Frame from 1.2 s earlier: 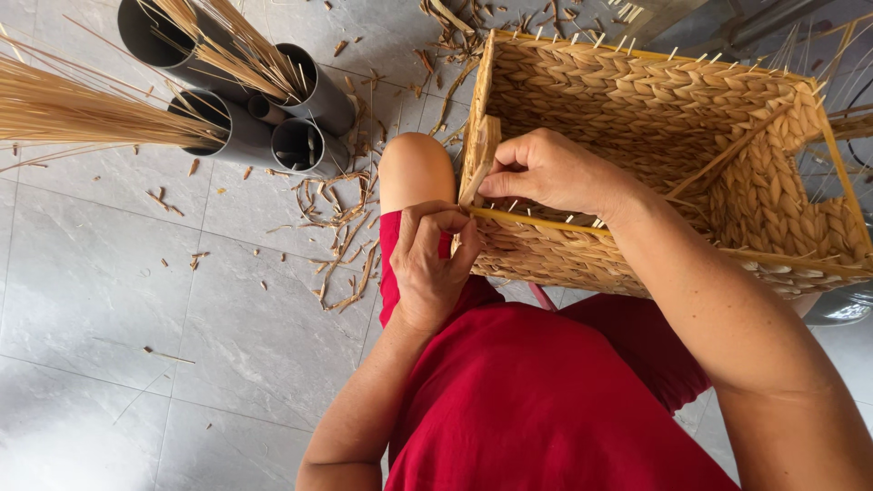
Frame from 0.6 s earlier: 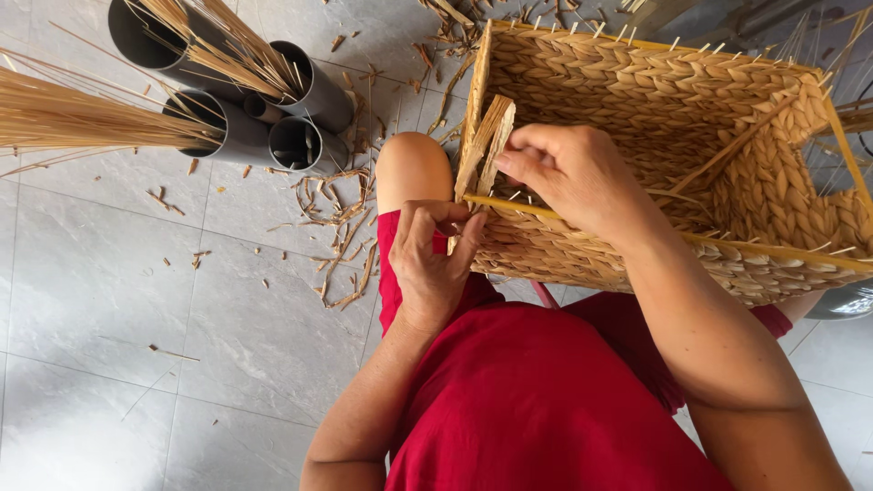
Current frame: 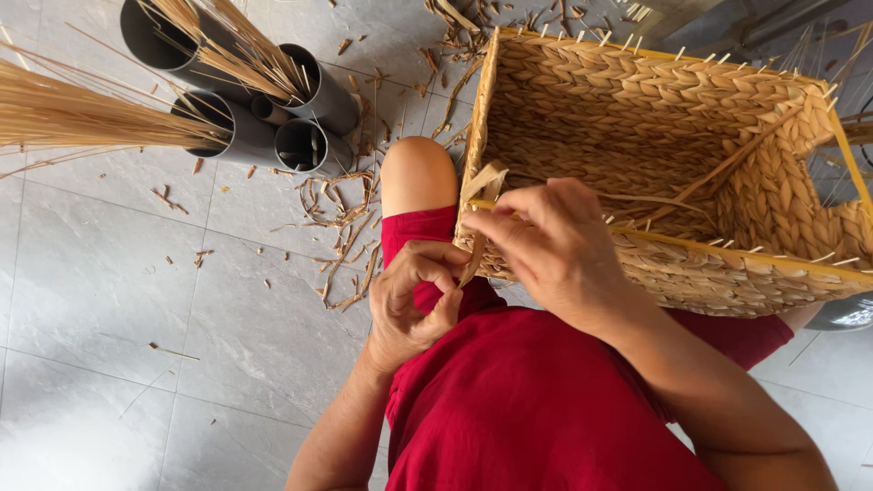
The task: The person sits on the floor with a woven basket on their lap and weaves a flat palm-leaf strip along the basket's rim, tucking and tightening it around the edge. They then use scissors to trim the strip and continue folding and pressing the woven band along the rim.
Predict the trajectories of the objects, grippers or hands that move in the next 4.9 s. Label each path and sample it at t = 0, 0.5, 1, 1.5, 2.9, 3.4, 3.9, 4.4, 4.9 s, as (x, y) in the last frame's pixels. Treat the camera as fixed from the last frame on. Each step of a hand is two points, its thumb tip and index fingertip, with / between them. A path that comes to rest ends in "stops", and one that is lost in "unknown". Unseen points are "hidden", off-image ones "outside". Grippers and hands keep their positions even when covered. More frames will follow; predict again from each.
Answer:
flat palm-leaf strip: (480, 225) (484, 273) (461, 293) (449, 300) (493, 130) (488, 150) (480, 184) (477, 258) (504, 306)
left hand: (457, 288)/(445, 286) (465, 213)/(457, 180) (469, 217)/(460, 194) (469, 212)/(465, 199) (470, 195)/(462, 188) (469, 206)/(464, 195) (470, 204)/(465, 191) (472, 199)/(467, 185) (473, 213)/(472, 194)
right hand: (500, 239)/(478, 221) (484, 313)/(474, 306) (464, 354)/(453, 344) (452, 367)/(435, 358) (503, 128)/(500, 137) (497, 142)/(486, 150) (505, 169)/(509, 148) (465, 322)/(470, 314) (485, 282)/(470, 271)

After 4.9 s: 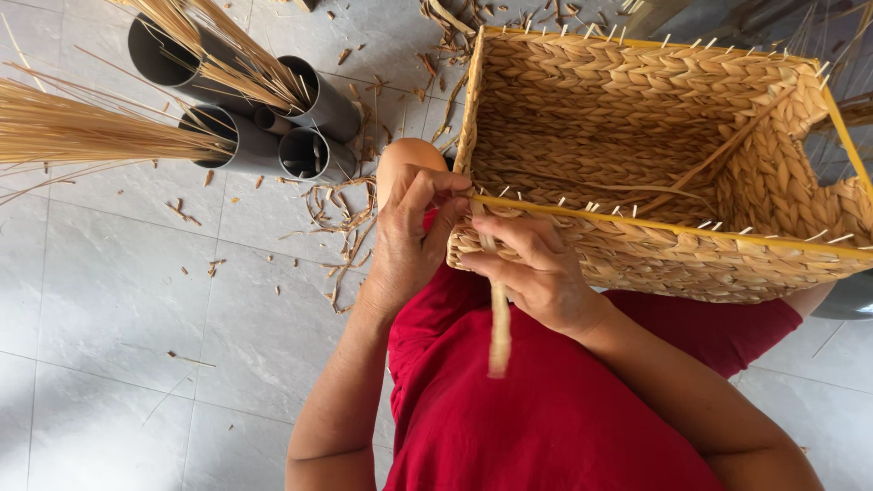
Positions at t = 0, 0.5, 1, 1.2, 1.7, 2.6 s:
flat palm-leaf strip: (498, 293) (493, 299) (491, 103) (494, 106) (497, 144) (485, 167)
left hand: (463, 203)/(460, 183) (462, 208)/(479, 192) (474, 201)/(479, 193) (469, 189)/(472, 190) (489, 217)/(478, 191) (482, 221)/(469, 195)
right hand: (479, 271)/(461, 259) (465, 316)/(458, 295) (496, 55)/outside (504, 72)/(489, 60) (502, 136)/(489, 136) (487, 166)/(483, 175)

